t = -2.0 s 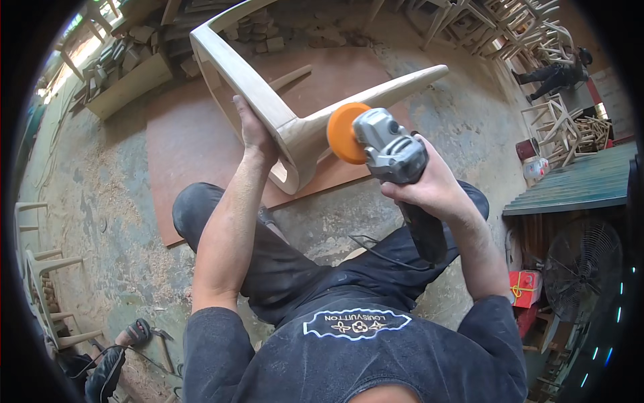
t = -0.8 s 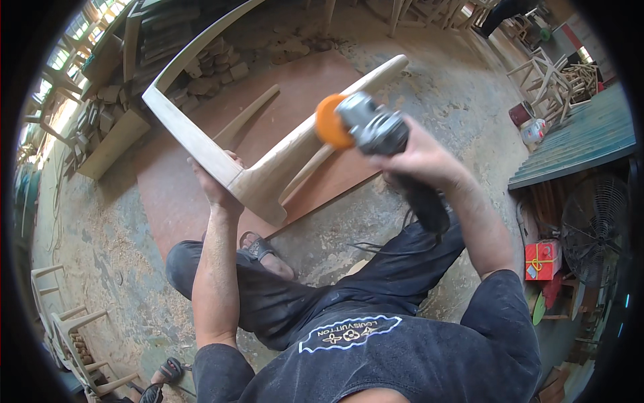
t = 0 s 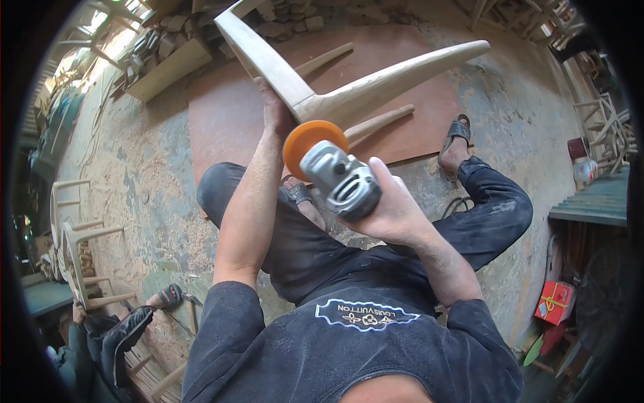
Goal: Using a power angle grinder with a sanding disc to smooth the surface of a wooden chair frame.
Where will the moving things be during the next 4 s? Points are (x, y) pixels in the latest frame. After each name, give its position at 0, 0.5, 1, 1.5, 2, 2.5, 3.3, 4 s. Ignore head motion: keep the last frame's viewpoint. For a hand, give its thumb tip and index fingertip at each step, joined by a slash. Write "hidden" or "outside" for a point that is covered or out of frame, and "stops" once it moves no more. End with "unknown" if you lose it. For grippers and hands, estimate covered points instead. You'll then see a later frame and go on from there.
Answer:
light wooden chair frame: (322, 109) (328, 114) (322, 114) (308, 114) (323, 101) (314, 115) (315, 106) (335, 95)
angle grinder with orange sanding disc: (347, 186) (434, 137) (448, 120) (391, 160) (355, 162) (410, 150) (342, 177) (365, 158)
right hand: (336, 222)/(357, 181) (408, 158)/(428, 130) (424, 139)/(439, 117) (371, 187)/(392, 150) (352, 199)/(366, 156) (388, 171)/(411, 134) (334, 214)/(351, 167) (357, 195)/(371, 148)

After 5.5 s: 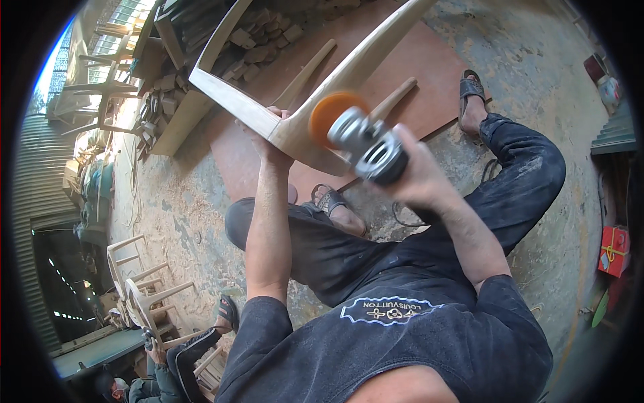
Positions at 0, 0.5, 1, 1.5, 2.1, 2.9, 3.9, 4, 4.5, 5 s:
light wooden chair frame: (298, 132) (302, 130) (315, 123) (249, 108) (263, 106) (264, 115) (259, 130) (259, 131) (271, 128) (270, 130)
angle grinder with orange sanding disc: (378, 156) (344, 198) (477, 128) (402, 169) (314, 184) (344, 44) (304, 131) (309, 118) (331, 77) outside
left hand: (230, 123)/(274, 114) (232, 122)/(278, 115) (270, 138)/(305, 118) (233, 128)/(262, 110) (240, 135)/(272, 106) (239, 137)/(261, 114) (243, 141)/(265, 115) (244, 142)/(267, 117) (249, 142)/(270, 122) (247, 146)/(272, 123)
right hand: (365, 183)/(380, 142) (349, 218)/(353, 180) (455, 144)/(467, 111) (393, 210)/(401, 152) (322, 225)/(313, 168) (334, 100)/(339, 50) (322, 172)/(311, 115) (327, 158)/(315, 102) (331, 125)/(326, 68) (381, 11)/outside

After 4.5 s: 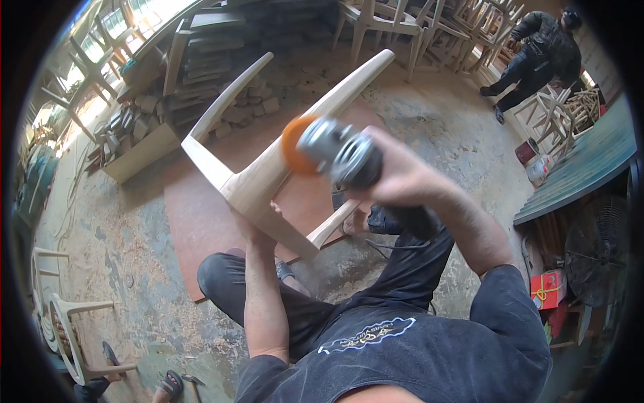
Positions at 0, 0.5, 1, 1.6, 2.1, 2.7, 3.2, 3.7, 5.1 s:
light wooden chair frame: (254, 186) (253, 188) (259, 169) (261, 172) (242, 177) (231, 171) (236, 176) (243, 175) (225, 182)
angle grinder with orange sanding disc: (354, 161) (405, 105) (322, 235) (320, 224) (382, 180) (285, 243) (321, 191) (349, 136) (304, 198)
left hand: (231, 194)/(253, 181) (229, 197)/(254, 183) (228, 194)/(260, 172) (232, 192)/(262, 171) (218, 192)/(246, 186) (214, 193)/(240, 173) (214, 193)/(242, 180) (218, 193)/(245, 188) (211, 199)/(237, 185)
right hand: (349, 195)/(348, 154) (393, 124)/(396, 110) (323, 271)/(317, 222) (328, 260)/(318, 211) (365, 221)/(371, 170) (296, 275)/(293, 230) (317, 228)/(315, 182) (333, 180)/(337, 141) (297, 231)/(304, 184)

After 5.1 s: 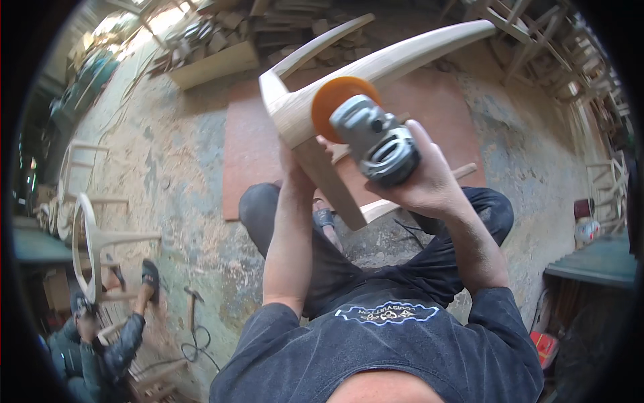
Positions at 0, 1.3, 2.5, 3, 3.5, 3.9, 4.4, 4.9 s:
light wooden chair frame: (298, 113) (283, 102) (298, 106) (297, 116) (307, 112) (306, 126) (311, 126) (320, 133)
angle grinder with orange sanding disc: (384, 156) (365, 141) (399, 139) (459, 90) (414, 143) (497, 85) (421, 145) (507, 104)
left hand: (278, 126)/(309, 120) (280, 113)/(303, 119) (279, 120)/(307, 126) (281, 129)/(302, 131) (286, 127)/(308, 126) (288, 135)/(310, 134) (289, 134)/(314, 133) (298, 138)/(325, 134)
right hand: (365, 188)/(389, 142) (345, 167)/(368, 130) (379, 167)/(400, 130) (440, 114)/(454, 83) (399, 180)/(414, 128) (481, 102)/(487, 83) (412, 183)/(420, 132) (489, 132)/(495, 98)

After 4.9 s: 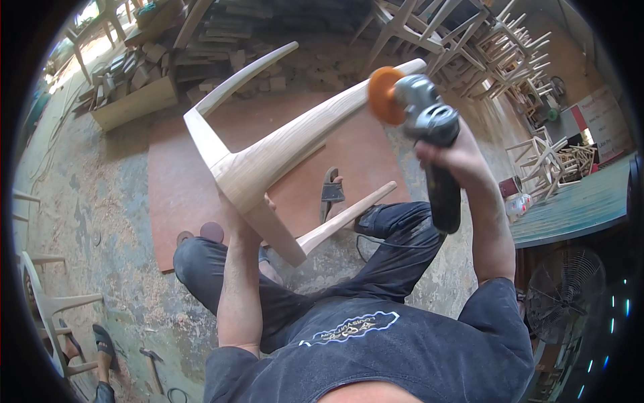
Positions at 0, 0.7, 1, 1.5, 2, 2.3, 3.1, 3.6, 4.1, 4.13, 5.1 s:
light wooden chair frame: (250, 171) (247, 179) (229, 160) (191, 127) (250, 148) (292, 173) (335, 164) (315, 191) (317, 179) (315, 180) (292, 182)
angle grinder with orange sanding disc: (432, 124) (457, 123) (439, 199) (400, 215) (409, 219) (414, 220) (416, 226) (422, 228) (421, 226) (420, 226) (435, 216)
left hand: (229, 179)/(254, 172) (217, 183)/(245, 172) (201, 150)/(225, 139) (172, 128)/(195, 121) (205, 138)/(238, 126) (240, 153)/(264, 142) (344, 170)/(341, 134) (396, 113)/(395, 98) (361, 157)/(362, 122) (358, 161)/(359, 124) (256, 152)/(264, 151)
right hand: (416, 152)/(419, 120) (450, 131)/(444, 123) (423, 202)/(429, 184) (384, 223)/(401, 205) (393, 221)/(405, 209) (400, 221)/(410, 210) (401, 230)/(418, 217) (406, 228)/(422, 218) (404, 226)/(420, 219) (404, 226)/(420, 219) (420, 213)/(437, 207)

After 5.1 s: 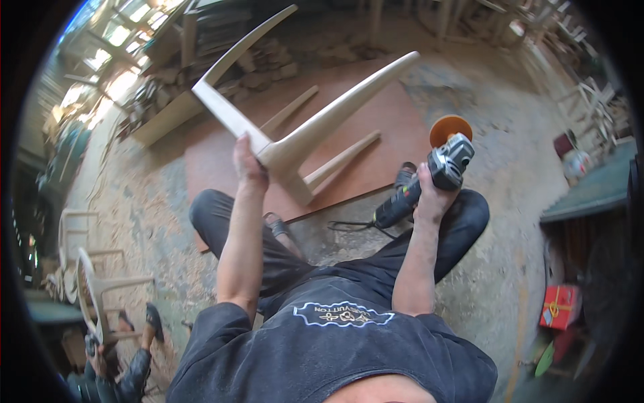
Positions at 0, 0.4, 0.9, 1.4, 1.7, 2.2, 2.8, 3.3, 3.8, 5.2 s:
light wooden chair frame: (285, 154) (281, 167) (271, 175) (266, 187) (264, 187) (262, 190) (258, 191) (266, 189) (264, 191) (285, 191)
angle grinder with orange sanding disc: (443, 169) (559, 120) (552, 107) (416, 183) (358, 190) (419, 153) (391, 176) (479, 117) (474, 121) (428, 13)
left hand: (243, 133)/(254, 131) (238, 136)/(252, 136) (232, 145)/(243, 140) (238, 135)/(222, 126) (237, 139)/(219, 127) (233, 145)/(215, 130) (228, 149)/(210, 134) (232, 149)/(212, 135) (232, 149)/(211, 133) (237, 129)/(220, 127)
right hand: (421, 166)/(446, 159) (539, 97)/(573, 123) (520, 110)/(555, 104) (394, 203)/(422, 177) (350, 214)/(368, 183) (402, 172)/(421, 147) (384, 197)/(400, 165) (477, 118)/(469, 121) (476, 123)/(463, 124) (419, 35)/(425, 9)

